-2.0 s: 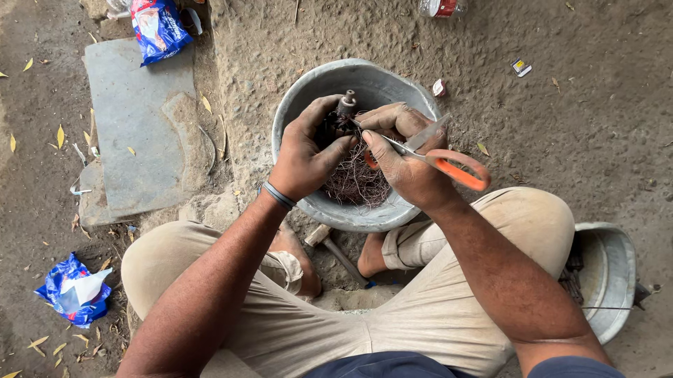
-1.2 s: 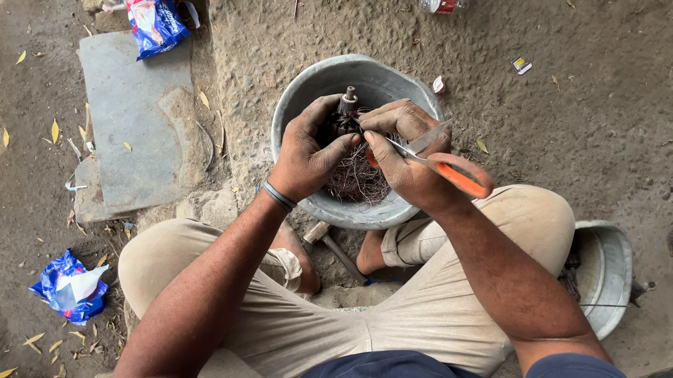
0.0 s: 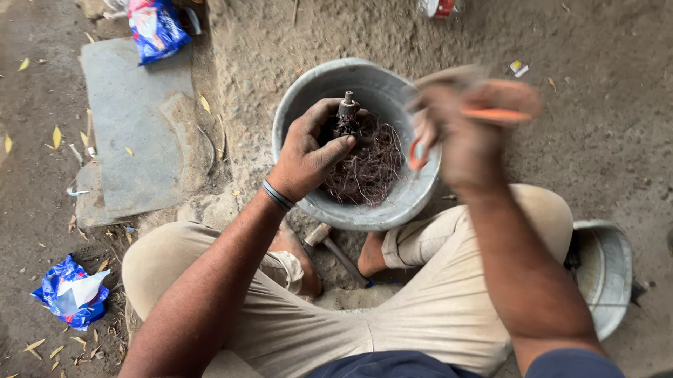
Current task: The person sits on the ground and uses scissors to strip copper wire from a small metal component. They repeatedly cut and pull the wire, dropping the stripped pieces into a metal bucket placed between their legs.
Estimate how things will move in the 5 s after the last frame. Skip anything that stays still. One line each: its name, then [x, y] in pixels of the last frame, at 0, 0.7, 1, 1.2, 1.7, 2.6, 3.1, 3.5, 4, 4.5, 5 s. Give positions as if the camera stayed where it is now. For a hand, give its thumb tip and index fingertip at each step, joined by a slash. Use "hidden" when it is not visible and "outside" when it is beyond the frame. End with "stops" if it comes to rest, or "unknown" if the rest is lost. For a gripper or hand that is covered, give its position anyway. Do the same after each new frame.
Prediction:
small metal motor armature: [345, 119] [340, 113] [343, 116] [346, 118] [330, 109] [329, 107] [316, 94] [311, 94] [259, 79] [244, 65] [306, 94]
orange-handled scissors: [463, 113] [421, 149] [417, 148] [408, 146] [386, 164] [390, 160] [404, 135] [400, 144] [402, 158] [434, 132] [358, 157]
left hand: [350, 143]/[353, 108] [349, 130]/[346, 99] [352, 135]/[346, 102] [356, 135]/[349, 103] [340, 118]/[338, 100] [344, 122]/[330, 99] [310, 91]/[320, 89] [295, 81]/[314, 86] [280, 73]/[254, 49] [267, 64]/[237, 47] [323, 106]/[304, 78]
right hand: [447, 87]/[418, 95] [371, 132]/[366, 122] [367, 132]/[364, 121] [367, 127]/[367, 119] [361, 139]/[350, 110] [364, 134]/[369, 132] [382, 117]/[391, 120] [378, 121]/[388, 126] [371, 134]/[381, 134] [404, 115]/[417, 116] [351, 142]/[350, 119]

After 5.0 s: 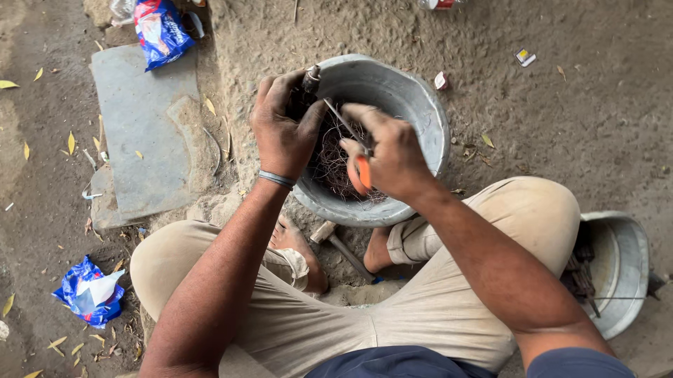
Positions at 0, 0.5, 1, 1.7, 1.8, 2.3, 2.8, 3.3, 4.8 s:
small metal motor armature: [304, 91] [312, 98] [257, 78] [282, 91] [282, 87] [291, 100] [302, 106] [304, 90] [252, 80]
orange-handled scissors: [356, 152] [415, 128] [380, 181] [459, 78] [451, 86] [376, 157] [382, 148] [436, 134] [526, 84]
left hand: [321, 102]/[301, 76] [306, 86]/[319, 84] [254, 58]/[250, 53] [262, 67]/[291, 68] [262, 68]/[294, 73] [267, 84]/[300, 85] [285, 96]/[310, 93] [312, 91]/[309, 76] [239, 64]/[257, 65]
right hand: [349, 137]/[348, 114] [384, 116]/[387, 112] [342, 163]/[347, 155] [437, 82]/[442, 79] [441, 77]/[448, 73] [351, 136]/[345, 131] [347, 135]/[341, 128] [388, 103]/[386, 111] [481, 58]/[488, 63]

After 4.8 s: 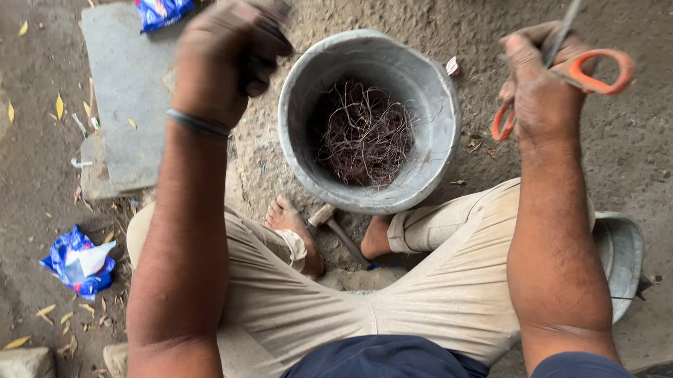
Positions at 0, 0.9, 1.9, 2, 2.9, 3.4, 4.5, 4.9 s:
small metal motor armature: [262, 42] [375, 109] [317, 78] [314, 79] [310, 75] [342, 82] [343, 79] [350, 89]
orange-handled scissors: [557, 69] [464, 98] [370, 140] [366, 138] [504, 79] [475, 119] [447, 115] [398, 137]
left hand: [249, 22]/[269, 26] [387, 123]/[395, 95] [329, 74]/[327, 67] [324, 71]/[323, 64] [317, 75]/[319, 68] [347, 111]/[353, 65] [361, 107]/[345, 57] [344, 95]/[359, 70]
right hand: [512, 37]/[518, 43] [440, 70]/[441, 83] [341, 136]/[342, 114] [341, 130]/[342, 116] [467, 69]/[472, 54] [427, 97]/[420, 88] [412, 85]/[405, 61] [380, 116]/[377, 94]

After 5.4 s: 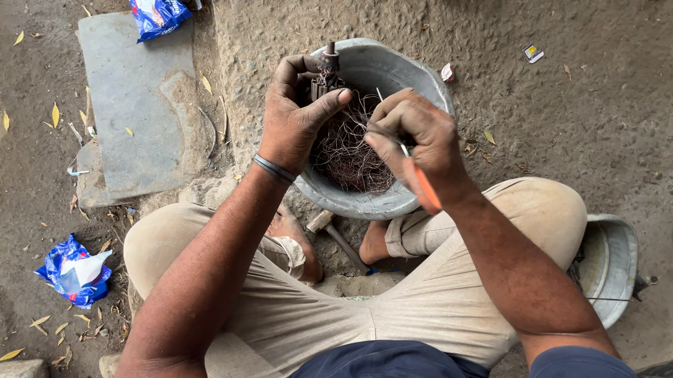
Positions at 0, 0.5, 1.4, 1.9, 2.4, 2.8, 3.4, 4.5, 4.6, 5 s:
small metal motor armature: [327, 80] [317, 83] [288, 67] [263, 62] [309, 75] [313, 78] [282, 61] [323, 61] [328, 62] [322, 67]
orange-handled scissors: [410, 163] [468, 109] [528, 84] [504, 91] [402, 152] [389, 176] [449, 118] [388, 150] [395, 151] [434, 130]
left hand: [346, 95]/[321, 69] [290, 62]/[323, 73] [275, 40]/[287, 51] [232, 37]/[260, 50] [302, 62]/[304, 58] [333, 81]/[307, 69] [260, 44]/[278, 45] [332, 74]/[318, 43] [338, 75]/[321, 43] [332, 81]/[321, 49]
right hand: [371, 136]/[384, 137] [427, 88]/[438, 96] [487, 65]/[495, 74] [468, 57]/[471, 55] [369, 127]/[364, 119] [354, 155]/[359, 151] [415, 94]/[425, 100] [362, 120]/[361, 115] [365, 119]/[364, 114] [395, 99]/[395, 106]

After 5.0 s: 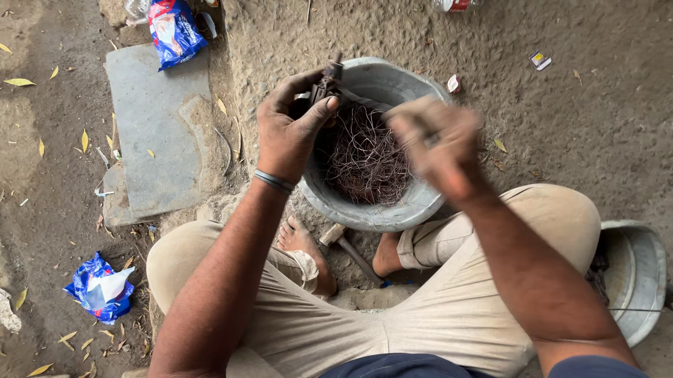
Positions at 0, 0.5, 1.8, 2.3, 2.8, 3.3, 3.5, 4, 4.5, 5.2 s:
small metal motor armature: [326, 89] [261, 68] [331, 102] [355, 115] [334, 101] [242, 94] [280, 102] [306, 98] [330, 93] [341, 98]
orange-handled scissors: [436, 145] [439, 151] [526, 88] [418, 153] [422, 131] [521, 113] [535, 110] [366, 149] [423, 114] [443, 109]
left hand: [336, 103]/[324, 73] [243, 65]/[243, 49] [341, 114]/[336, 87] [362, 131]/[358, 97] [328, 100]/[336, 83] [223, 61]/[236, 55] [278, 83]/[283, 81] [294, 99]/[311, 75] [332, 113]/[337, 73] [347, 121]/[345, 75]
right hand: [397, 117]/[397, 123] [400, 129]/[398, 127] [500, 76]/[505, 60] [387, 133]/[386, 131] [391, 115]/[394, 120] [468, 84]/[471, 101] [501, 73]/[507, 84] [360, 150]/[365, 144] [403, 92]/[385, 110] [439, 83]/[399, 102]

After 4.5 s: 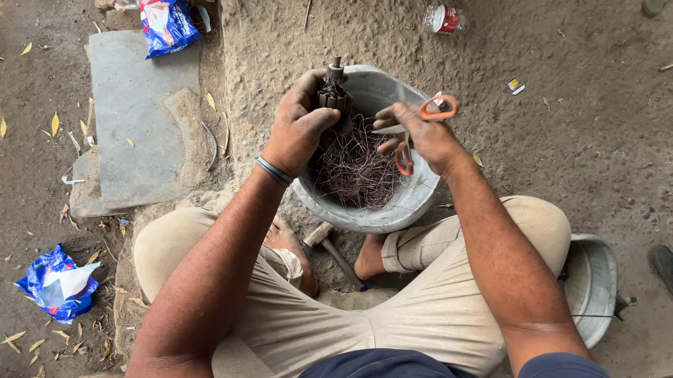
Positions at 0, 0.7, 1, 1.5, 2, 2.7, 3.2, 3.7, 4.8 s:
small metal motor armature: [332, 94] [341, 101] [351, 109] [350, 111] [351, 112] [352, 105] [348, 103] [301, 84] [348, 98]
orange-handled scissors: [415, 124] [438, 119] [429, 140] [428, 143] [415, 134] [391, 136] [429, 128] [417, 121] [375, 143]
left hand: [333, 114]/[340, 77] [346, 123]/[347, 80] [362, 134]/[353, 95] [361, 137]/[349, 96] [362, 135]/[346, 95] [345, 109]/[351, 98] [356, 115]/[344, 92] [284, 73]/[296, 69] [347, 112]/[338, 96]
right hand: [398, 102]/[379, 117] [436, 94]/[397, 109] [388, 127]/[381, 116] [394, 127]/[385, 122] [403, 115]/[406, 114] [375, 130]/[379, 121] [395, 118]/[397, 126] [396, 119]/[413, 131] [359, 145]/[375, 143]

